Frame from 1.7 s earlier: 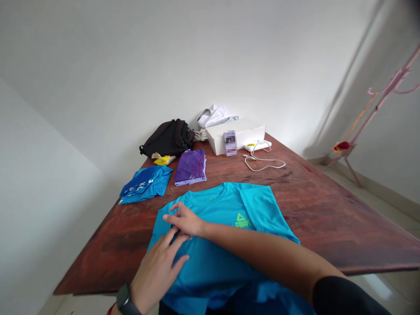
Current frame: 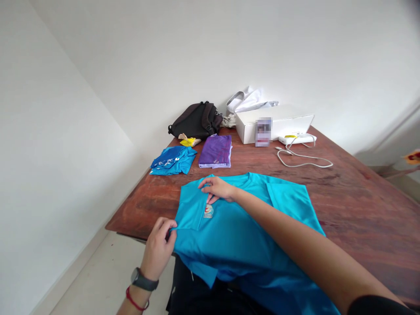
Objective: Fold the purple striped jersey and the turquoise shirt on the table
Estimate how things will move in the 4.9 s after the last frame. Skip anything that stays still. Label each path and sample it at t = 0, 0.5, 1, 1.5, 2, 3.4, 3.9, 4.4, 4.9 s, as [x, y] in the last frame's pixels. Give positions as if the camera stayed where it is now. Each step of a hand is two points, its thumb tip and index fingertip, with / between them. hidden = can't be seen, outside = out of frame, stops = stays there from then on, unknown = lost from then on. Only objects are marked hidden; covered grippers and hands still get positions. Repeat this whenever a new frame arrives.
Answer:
left hand: [174, 227]/[178, 227] [177, 198]/[180, 193] [188, 191]/[185, 189] [189, 185]/[186, 182] [209, 212]/[216, 194] [208, 225]/[211, 206] [257, 225]/[265, 210] [275, 181]/[275, 174] [266, 182]/[268, 179]
right hand: [202, 192]/[198, 190] [202, 194]/[201, 192] [179, 251]/[171, 231] [180, 253]/[170, 234] [180, 242]/[188, 240] [286, 233]/[294, 232] [335, 245]/[353, 257] [329, 249]/[341, 262] [329, 251]/[343, 265]

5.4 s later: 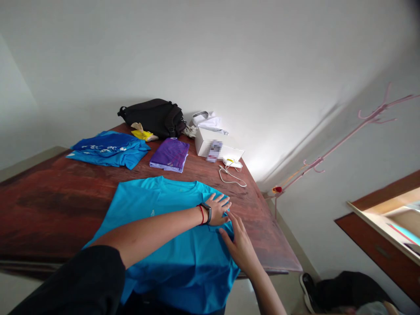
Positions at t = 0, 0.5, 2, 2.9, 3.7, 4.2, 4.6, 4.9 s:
turquoise T-shirt: [172, 238] [172, 238] [170, 237] [172, 235] [173, 234] [177, 234] [183, 230] [184, 230]
left hand: [231, 219]/[233, 205] [229, 228]/[233, 199] [231, 210]/[227, 195] [220, 200]/[226, 192] [215, 197]/[213, 188] [213, 199]/[209, 197] [225, 190]/[221, 194] [227, 187]/[229, 193]
right hand: [223, 228]/[226, 211] [226, 246]/[232, 224] [229, 247]/[224, 232] [224, 198]/[225, 202] [222, 188]/[222, 193] [225, 187]/[224, 194] [225, 192]/[227, 205] [223, 194]/[226, 208]

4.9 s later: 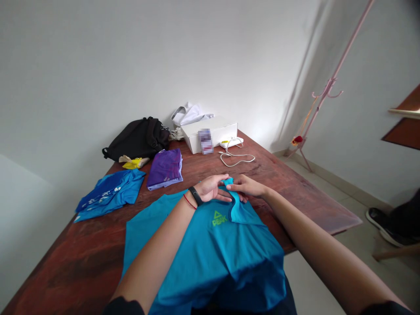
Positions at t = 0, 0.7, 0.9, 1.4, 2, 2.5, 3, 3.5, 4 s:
left hand: [229, 176]/[234, 181] [236, 176]/[235, 171] [235, 176]/[234, 171] [228, 173]/[235, 202] [229, 175]/[248, 192] [235, 186]/[232, 188] [227, 190]/[216, 179] [262, 220]/[257, 196] [280, 252]/[271, 215]
right hand: [226, 187]/[238, 198] [228, 195]/[232, 198] [228, 195]/[230, 198] [230, 186]/[231, 188] [228, 191]/[234, 197] [229, 188]/[228, 198] [236, 164]/[238, 175] [234, 170]/[236, 179] [231, 176]/[234, 183]

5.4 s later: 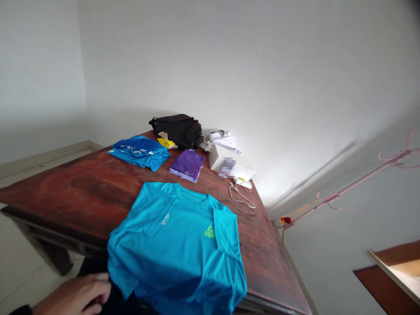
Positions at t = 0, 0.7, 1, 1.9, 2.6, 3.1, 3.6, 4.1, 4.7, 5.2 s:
turquoise T-shirt: [180, 242] [179, 246] [179, 255] [182, 239] [184, 239] [183, 239] [185, 256] [182, 236] stops

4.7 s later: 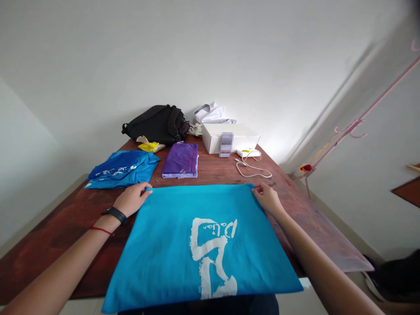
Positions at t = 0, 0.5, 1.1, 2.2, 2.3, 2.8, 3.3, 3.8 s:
left hand: [152, 191]/[151, 188] [195, 219]/[195, 200] [160, 214]/[156, 196] [171, 205]/[162, 190] stops
right hand: [254, 189]/[254, 187] [211, 221]/[210, 201] [236, 213]/[237, 197] [234, 199]/[239, 188] [238, 198]/[243, 188] [239, 199]/[245, 188] unknown

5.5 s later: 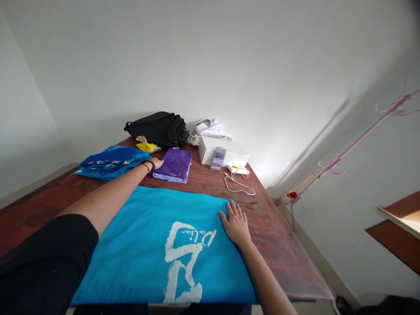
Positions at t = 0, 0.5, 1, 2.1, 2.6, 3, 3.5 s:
folded purple jersey: [173, 165] [183, 166] [182, 166] hidden hidden hidden [176, 159]
left hand: [169, 158]/[167, 156] [176, 166]/[173, 166] [173, 158]/[171, 157] unknown

